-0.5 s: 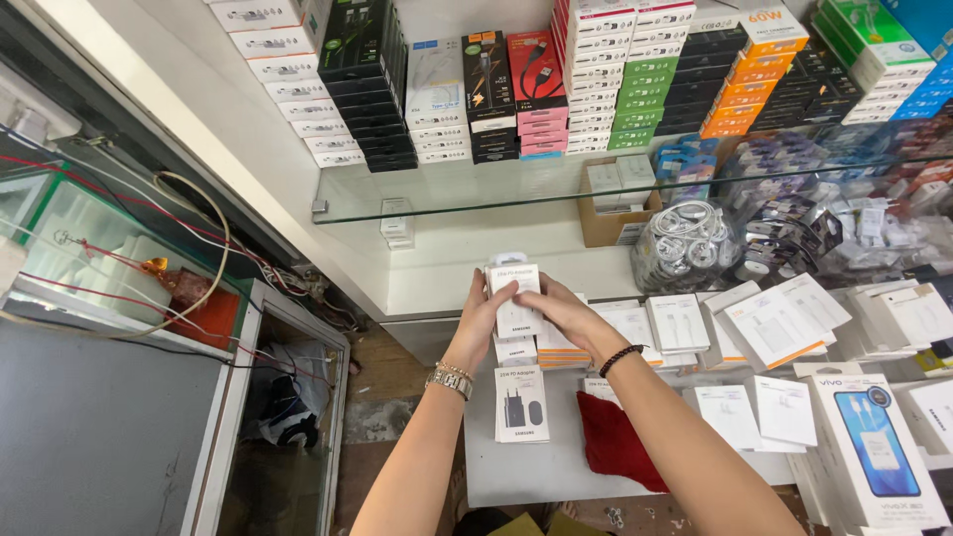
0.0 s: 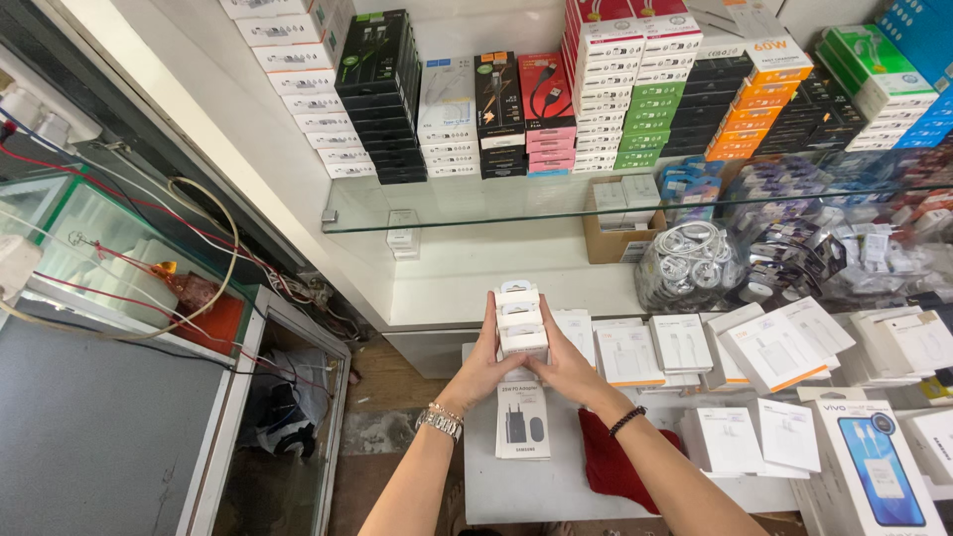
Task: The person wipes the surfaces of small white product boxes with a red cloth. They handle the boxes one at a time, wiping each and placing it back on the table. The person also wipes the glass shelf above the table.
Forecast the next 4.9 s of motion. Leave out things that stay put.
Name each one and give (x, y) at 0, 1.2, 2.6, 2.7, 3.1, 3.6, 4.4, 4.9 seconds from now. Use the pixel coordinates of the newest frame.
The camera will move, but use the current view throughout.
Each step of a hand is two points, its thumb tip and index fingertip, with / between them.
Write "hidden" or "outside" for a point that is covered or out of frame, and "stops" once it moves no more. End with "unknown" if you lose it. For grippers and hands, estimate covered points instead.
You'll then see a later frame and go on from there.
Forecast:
stack of small white adapter boxes: (520, 322) (437, 294) (396, 228) stops
stack of small white adapter boxes: (523, 361) (523, 361) (523, 361) (523, 361) (523, 361) (535, 362) (527, 333) (464, 293)
left hand: (525, 359)/(488, 295) (404, 278)/(416, 294) (407, 281)/(414, 285) (410, 286)/(417, 288) (482, 303)/(494, 304) (558, 358)/(558, 348) (537, 314)/(539, 317) (478, 273)/(497, 291)
right hand: (517, 360)/(541, 293) (441, 292)/(444, 297) (448, 233)/(421, 254) (451, 244)/(430, 263) (457, 288)/(488, 282) (582, 295)/(592, 291) (576, 298)/(577, 298) (490, 314)/(500, 300)

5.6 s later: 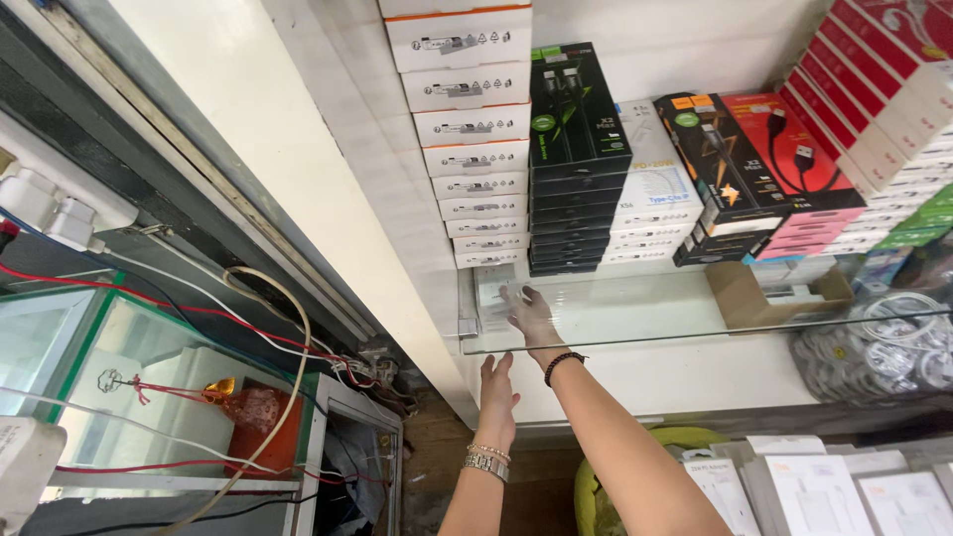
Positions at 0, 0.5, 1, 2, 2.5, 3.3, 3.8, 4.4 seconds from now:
stack of small white adapter boxes: (497, 290) (485, 281) (477, 281) (477, 281) (477, 281) (477, 281) hidden hidden
stack of small white adapter boxes: (699, 512) (699, 512) (699, 512) (679, 469) (605, 405) (512, 295) (490, 276) hidden
left hand: (508, 352)/(492, 351) (501, 349)/(490, 348) (599, 383)/(574, 376) (695, 461)/(672, 460) (606, 388)/(603, 388) (489, 341)/(469, 323) (481, 297)/(475, 291) (481, 285)/(496, 274)
right hand: (500, 284)/(519, 282) (488, 264)/(496, 249) (584, 366)/(582, 349) (694, 408)/(670, 399) (614, 398)/(598, 402) (516, 288)/(512, 288) (482, 243)/(478, 239) (495, 292)/(508, 298)

